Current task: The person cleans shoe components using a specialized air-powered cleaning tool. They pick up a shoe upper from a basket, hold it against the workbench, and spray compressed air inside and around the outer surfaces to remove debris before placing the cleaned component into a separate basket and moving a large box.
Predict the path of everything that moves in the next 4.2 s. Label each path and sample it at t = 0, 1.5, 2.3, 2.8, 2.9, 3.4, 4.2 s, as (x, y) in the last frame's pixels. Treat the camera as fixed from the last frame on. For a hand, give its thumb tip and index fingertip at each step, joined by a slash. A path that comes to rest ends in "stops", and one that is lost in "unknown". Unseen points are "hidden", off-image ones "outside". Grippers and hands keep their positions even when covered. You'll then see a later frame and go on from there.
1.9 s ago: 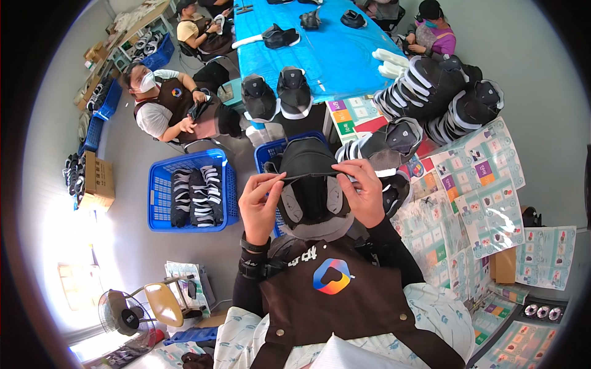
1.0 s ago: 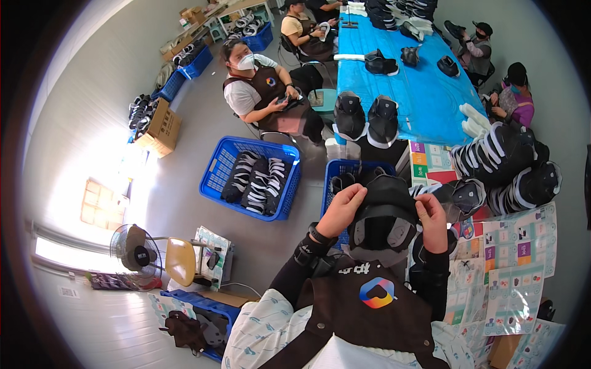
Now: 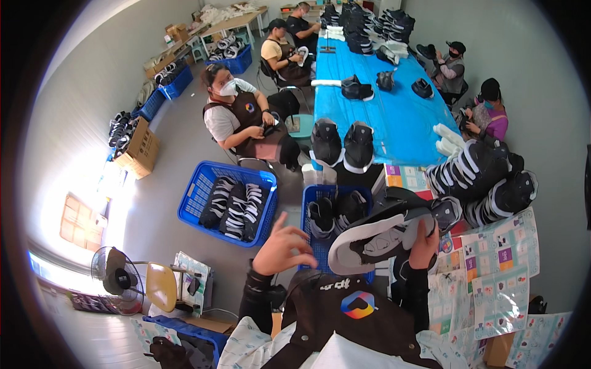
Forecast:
black shoe upper with white lining: (383, 235) (327, 248) (318, 245) (313, 239) stops
left hand: (308, 259)/(307, 246) (297, 237)/(297, 234) (292, 231)/(290, 234) (284, 229)/(282, 237) (282, 232)/(283, 236) (280, 230)/(283, 230) (281, 232)/(292, 230)
right hand: (423, 220)/(425, 212) (488, 193)/(440, 166) (375, 254)/(368, 208) (475, 215)/(447, 186) (459, 217)/(424, 224) (376, 214)/(368, 255) (359, 233)/(366, 252)

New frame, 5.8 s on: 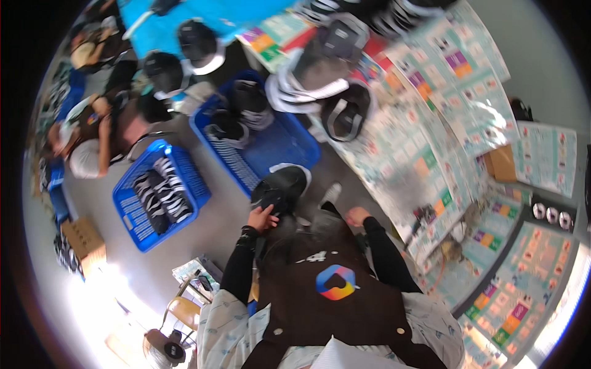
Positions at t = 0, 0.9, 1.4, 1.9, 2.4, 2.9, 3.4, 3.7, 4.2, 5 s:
black shoe upper with white lining: (280, 189) (276, 209) (283, 219) (290, 180) (285, 198) (312, 180) (358, 187) (396, 195) (405, 181) (403, 180)
black and red air spray gun with hoses: (424, 218) (424, 218) (424, 218) (424, 218) (424, 218) (424, 218) (424, 218) (419, 214) (423, 204) (409, 203)
left hand: (266, 206)/(266, 213) (277, 227)/(273, 223) (281, 238)/(278, 240) (280, 197)/(277, 195) (261, 186)/(269, 180) (283, 180)/(293, 175) (340, 212)/(335, 183) (383, 203)/(384, 176) (413, 183)/(404, 163) (413, 182)/(401, 161)
right hand: (346, 221)/(347, 219) (346, 230)/(349, 232) (357, 250)/(359, 250) (340, 205)/(343, 206) (322, 199)/(323, 191) (330, 204)/(329, 200) (351, 211)/(347, 207) (407, 218)/(420, 218) (417, 213)/(424, 211) (407, 216)/(410, 209)

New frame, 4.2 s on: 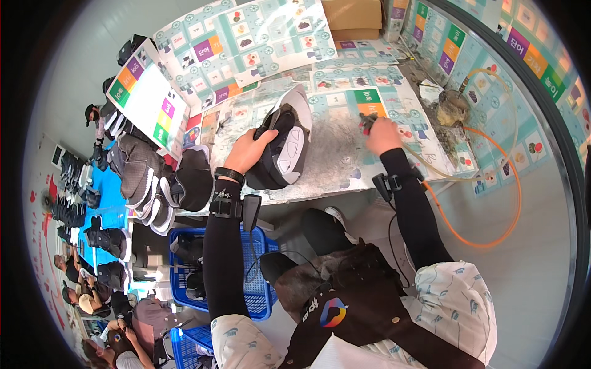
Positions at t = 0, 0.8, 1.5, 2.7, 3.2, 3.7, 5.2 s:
black shoe upper with white lining: (280, 140) (283, 143) (283, 142) (283, 132) (288, 117) (287, 118) (277, 134)
black and red air spray gun with hoses: (373, 127) (331, 145) (336, 152) (355, 158) (322, 133) (326, 140) (330, 137)
left hand: (274, 129)/(262, 133) (279, 129)/(261, 136) (280, 129)/(263, 135) (272, 88)/(271, 83) (275, 94)/(283, 72) (282, 88)/(281, 83) (261, 136)/(254, 130)
right hand: (372, 141)/(376, 129) (333, 156)/(331, 147) (337, 159)/(334, 149) (355, 168)/(355, 155) (328, 141)/(328, 134) (331, 148)/(328, 144) (332, 148)/(328, 139)

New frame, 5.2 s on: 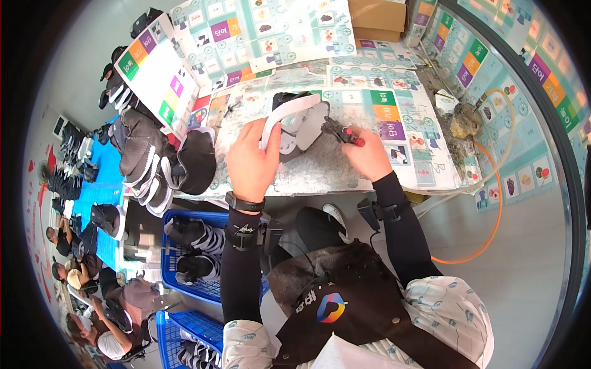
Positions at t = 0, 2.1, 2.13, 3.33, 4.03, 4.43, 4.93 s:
black shoe upper with white lining: (294, 125) (276, 139) (275, 139) (284, 133) (275, 141) (260, 122) (293, 122)
black and red air spray gun with hoses: (344, 134) (330, 167) (332, 163) (396, 147) (401, 149) (402, 153) (367, 154)
left hand: (278, 124)/(270, 117) (245, 156)/(238, 150) (245, 156)/(238, 150) (253, 117)/(250, 108) (254, 107)/(252, 89) (291, 93)/(291, 88) (333, 104)/(328, 97)
right hand: (346, 146)/(343, 136) (327, 177)/(323, 173) (329, 174)/(325, 169) (387, 164)/(378, 152) (393, 164)/(384, 149) (395, 168)/(386, 153) (365, 163)/(361, 153)

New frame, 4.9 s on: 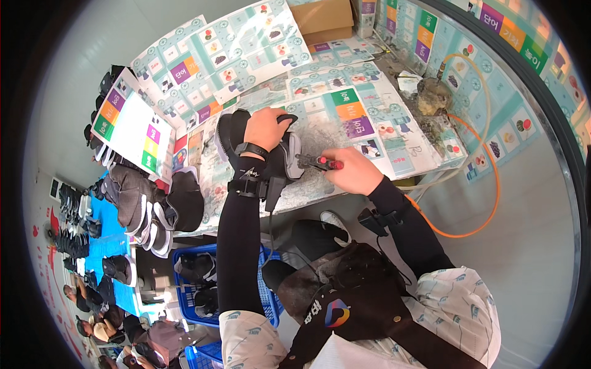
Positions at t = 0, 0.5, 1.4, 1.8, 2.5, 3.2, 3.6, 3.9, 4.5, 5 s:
black shoe upper with white lining: (259, 146) (257, 144) (253, 122) (250, 130) (243, 161) (239, 165) (244, 174) (245, 185) (247, 182) (257, 158)
black and red air spray gun with hoses: (319, 162) (322, 156) (314, 147) (310, 157) (309, 166) (319, 160) (357, 150) stops
left hand: (291, 119)/(286, 113) (291, 119)/(287, 115) (291, 119)/(286, 109) (285, 126)/(280, 118) (272, 179)/(265, 167) (263, 178)/(254, 169) (204, 199)/(200, 186) (206, 213)/(200, 197) (202, 207)/(202, 193) (212, 162)/(218, 161)
right hand: (331, 168)/(326, 159) (334, 166)/(332, 157) (330, 154)/(328, 147) (328, 162)/(326, 155) (322, 173)/(323, 167) (331, 168)/(327, 161) (334, 153)/(343, 129) (276, 169)/(284, 151) (281, 157)/(282, 158) (356, 160)/(358, 137)

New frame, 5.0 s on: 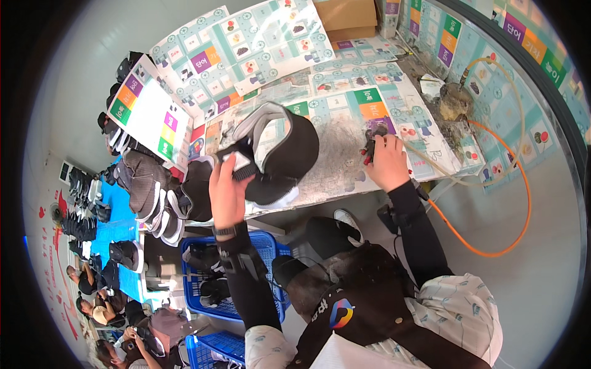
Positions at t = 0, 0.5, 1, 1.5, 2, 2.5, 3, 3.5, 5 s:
black shoe upper with white lining: (275, 154) (286, 150) (285, 150) (285, 150) (284, 150) (291, 139) stops
black and red air spray gun with hoses: (377, 146) (383, 131) (350, 172) (354, 177) (360, 179) (372, 179) (377, 181) (378, 182) (368, 186)
left hand: (229, 156)/(235, 154) (262, 126)/(265, 134) (261, 126)/(260, 134) (262, 126)/(262, 133) (255, 127)/(254, 133) (271, 115)/(267, 117) (276, 115)/(269, 118) stops
right hand: (373, 160)/(377, 137) (384, 146)/(388, 135) (348, 182)/(347, 175) (355, 189)/(351, 182) (361, 191)/(358, 183) (365, 194)/(367, 187) (372, 196)/(374, 192) (375, 198)/(376, 193) (370, 198)/(369, 189)

